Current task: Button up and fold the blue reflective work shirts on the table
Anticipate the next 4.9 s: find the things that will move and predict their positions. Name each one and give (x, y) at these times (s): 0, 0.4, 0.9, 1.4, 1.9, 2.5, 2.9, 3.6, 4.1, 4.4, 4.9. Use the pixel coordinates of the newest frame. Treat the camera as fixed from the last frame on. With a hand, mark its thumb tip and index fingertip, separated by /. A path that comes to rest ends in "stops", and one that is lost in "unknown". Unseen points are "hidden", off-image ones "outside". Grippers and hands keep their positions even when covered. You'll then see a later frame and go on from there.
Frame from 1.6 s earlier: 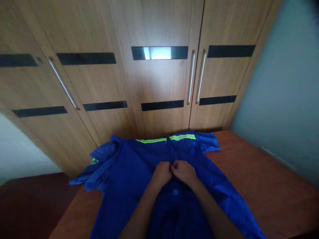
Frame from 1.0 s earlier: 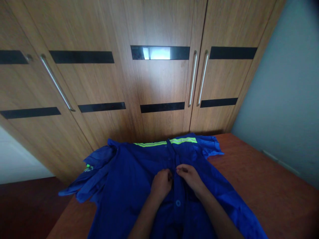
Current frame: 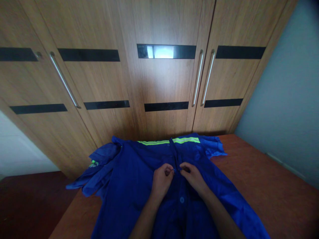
left hand: (173, 171)/(174, 171) (171, 173)/(175, 174) (173, 173)/(176, 172) (176, 172)/(177, 172) (173, 172)/(175, 173) (175, 178)/(178, 176) (173, 170)/(175, 168) (171, 160)/(172, 161) (171, 154)/(172, 155) (172, 155)/(173, 156) (171, 157)/(175, 157)
right hand: (181, 173)/(179, 171) (181, 171)/(177, 168) (178, 171)/(174, 169) (179, 173)/(176, 172) (178, 171)/(178, 173) (178, 162)/(178, 163) (180, 159)/(178, 158) (178, 156)/(177, 155) (175, 158)/(175, 157) (176, 156)/(174, 154) (174, 160)/(173, 155)

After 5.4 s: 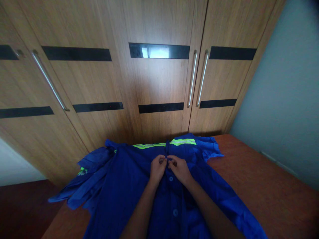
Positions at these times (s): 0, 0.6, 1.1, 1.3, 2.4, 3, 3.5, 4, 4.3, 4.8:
left hand: (166, 159)/(167, 160) (167, 160)/(169, 160) (167, 161)/(168, 160) (167, 162)/(167, 157) (165, 165)/(168, 163) (171, 151)/(168, 149) (163, 147)/(163, 147) (165, 159)/(163, 160) (164, 158)/(163, 157) (166, 157)/(167, 155)
right hand: (170, 162)/(166, 158) (173, 159)/(170, 160) (172, 159)/(170, 161) (172, 160)/(170, 162) (178, 159)/(175, 158) (178, 163)/(175, 164) (173, 152)/(170, 150) (181, 154)/(180, 155) (176, 150)/(175, 150) (171, 154)/(169, 153)

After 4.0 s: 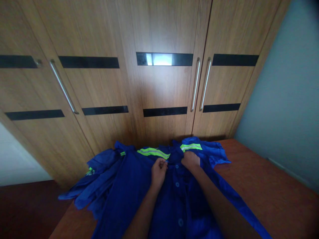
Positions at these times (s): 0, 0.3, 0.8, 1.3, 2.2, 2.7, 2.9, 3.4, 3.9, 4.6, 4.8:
left hand: (168, 162)/(166, 164) (167, 161)/(166, 161) (169, 160)/(171, 159) (168, 162)/(171, 160) (169, 158)/(168, 158) (169, 160)/(168, 159) (171, 162)/(171, 161) (171, 163)/(171, 158) (171, 167)/(174, 167) (168, 166)/(171, 164) (170, 157)/(169, 158)
right hand: (184, 158)/(184, 159) (180, 154)/(178, 153) (174, 158)/(173, 156) (172, 165)/(171, 160) (172, 165)/(169, 158) (173, 163)/(170, 161) (173, 162)/(172, 160) (174, 160)/(173, 165) (172, 153)/(170, 153) (181, 153)/(180, 152) (182, 152)/(180, 151)

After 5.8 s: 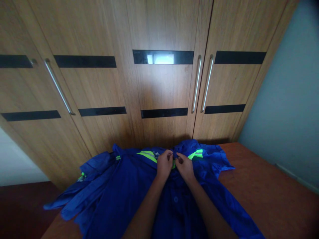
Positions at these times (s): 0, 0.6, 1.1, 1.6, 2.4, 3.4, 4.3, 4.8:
left hand: (171, 155)/(174, 155) (172, 152)/(173, 153) (170, 158)/(173, 159) (170, 158)/(173, 159) (170, 157)/(173, 157) (173, 160)/(175, 158) (172, 157)/(173, 155) (174, 164)/(174, 163)
right hand: (177, 159)/(175, 154) (178, 160)/(176, 155) (176, 159)/(174, 155) (175, 163)/(173, 156) (173, 164)/(172, 155) (176, 160)/(174, 159) (177, 156)/(176, 161) (181, 157)/(180, 160)

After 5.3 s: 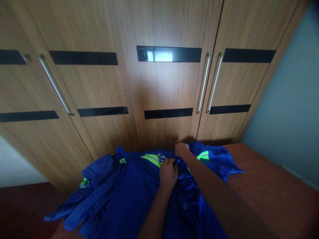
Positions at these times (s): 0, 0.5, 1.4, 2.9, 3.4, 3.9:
blue reflective work shirt: (180, 200) (178, 195) (178, 193) (174, 193) (185, 199) (182, 200)
left hand: (175, 165)/(176, 161) (169, 154)/(170, 151) (179, 149)/(176, 147) unknown
right hand: (172, 147)/(174, 143) (196, 156)/(194, 148) (204, 165)/(200, 159) (182, 210)/(175, 193) (194, 184)/(187, 174) (185, 180)/(179, 168)

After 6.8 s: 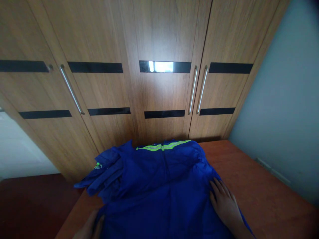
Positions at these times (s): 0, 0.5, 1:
blue reflective work shirt: (169, 193) (175, 194) (177, 193)
right hand: (212, 194)/(211, 183) (198, 209)/(195, 193) (176, 223)/(173, 199)

